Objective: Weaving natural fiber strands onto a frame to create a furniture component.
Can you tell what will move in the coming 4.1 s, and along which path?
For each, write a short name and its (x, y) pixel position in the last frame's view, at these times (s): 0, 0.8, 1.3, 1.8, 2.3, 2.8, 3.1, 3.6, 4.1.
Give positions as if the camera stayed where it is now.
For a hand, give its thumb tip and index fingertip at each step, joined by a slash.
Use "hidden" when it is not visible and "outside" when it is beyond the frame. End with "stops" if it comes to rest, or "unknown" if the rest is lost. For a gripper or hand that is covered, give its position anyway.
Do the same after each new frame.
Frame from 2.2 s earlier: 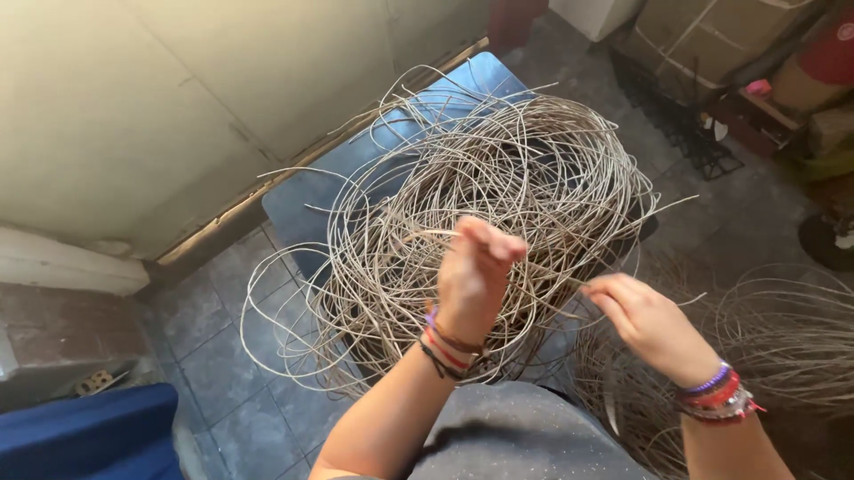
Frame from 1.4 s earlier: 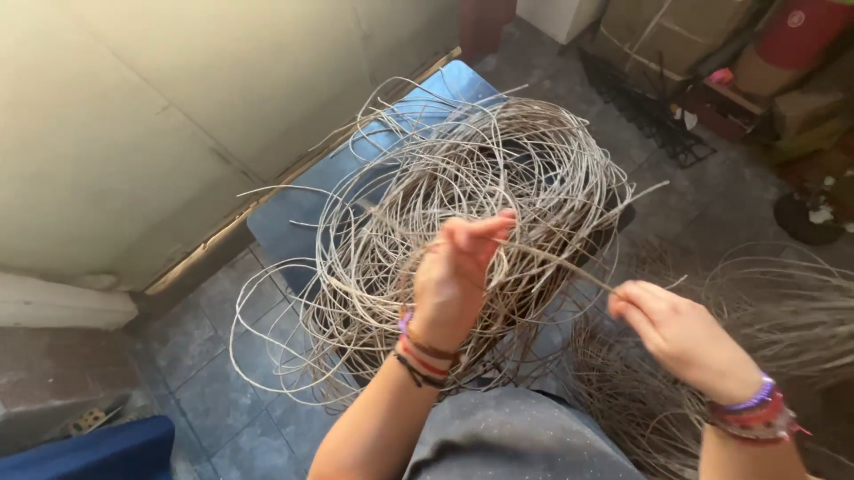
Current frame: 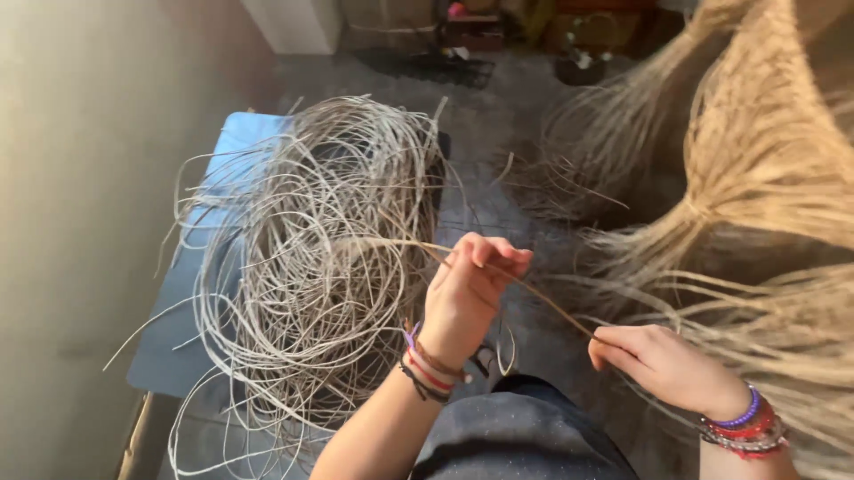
thin tan fiber strands: (544, 299) (729, 470) outside outside outside outside outside outside outside
left hand: (485, 255)/(494, 270) (778, 429)/(777, 457) outside outside outside outside outside outside outside
right hand: (587, 347)/(594, 361) outside outside outside outside outside outside outside outside

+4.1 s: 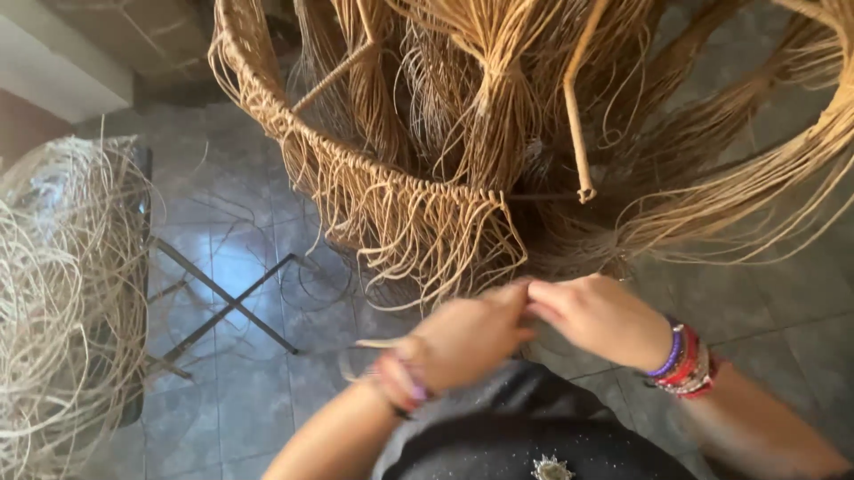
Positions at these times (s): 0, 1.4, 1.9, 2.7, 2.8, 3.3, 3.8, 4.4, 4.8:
thin tan fiber strands: (527, 296) (521, 180) (541, 183) (536, 213) (538, 227) (527, 207) (525, 210) (523, 214) (519, 221)
left hand: (523, 328)/(513, 281) (504, 273)/(523, 262) (537, 243)/(535, 235) (508, 177)/(501, 165) (488, 203)/(504, 197) (457, 231)/(450, 211) (465, 193)/(472, 164) (410, 203)/(416, 189) (419, 208)/(424, 195)
right hand: (539, 301)/(558, 306) (591, 194)/(579, 194) (548, 226)/(550, 168) (550, 239)/(548, 229) (555, 240)/(548, 239) (557, 240)/(550, 239) (544, 242)/(534, 246) (543, 243)/(531, 240) (545, 248)/(524, 242)

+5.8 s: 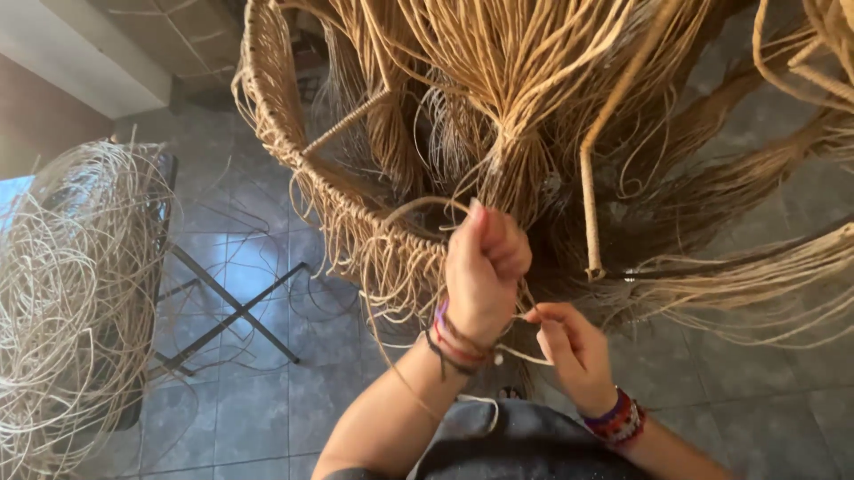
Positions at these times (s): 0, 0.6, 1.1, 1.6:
thin tan fiber strands: (523, 296) (516, 283) (506, 287) (496, 299)
left hand: (476, 206)/(482, 254) (447, 187)/(474, 234) (479, 312)/(491, 354) (486, 340)/(507, 342)
right hand: (547, 323)/(535, 313) (538, 326)/(525, 338) (536, 309)/(533, 278) (508, 272)/(530, 270)

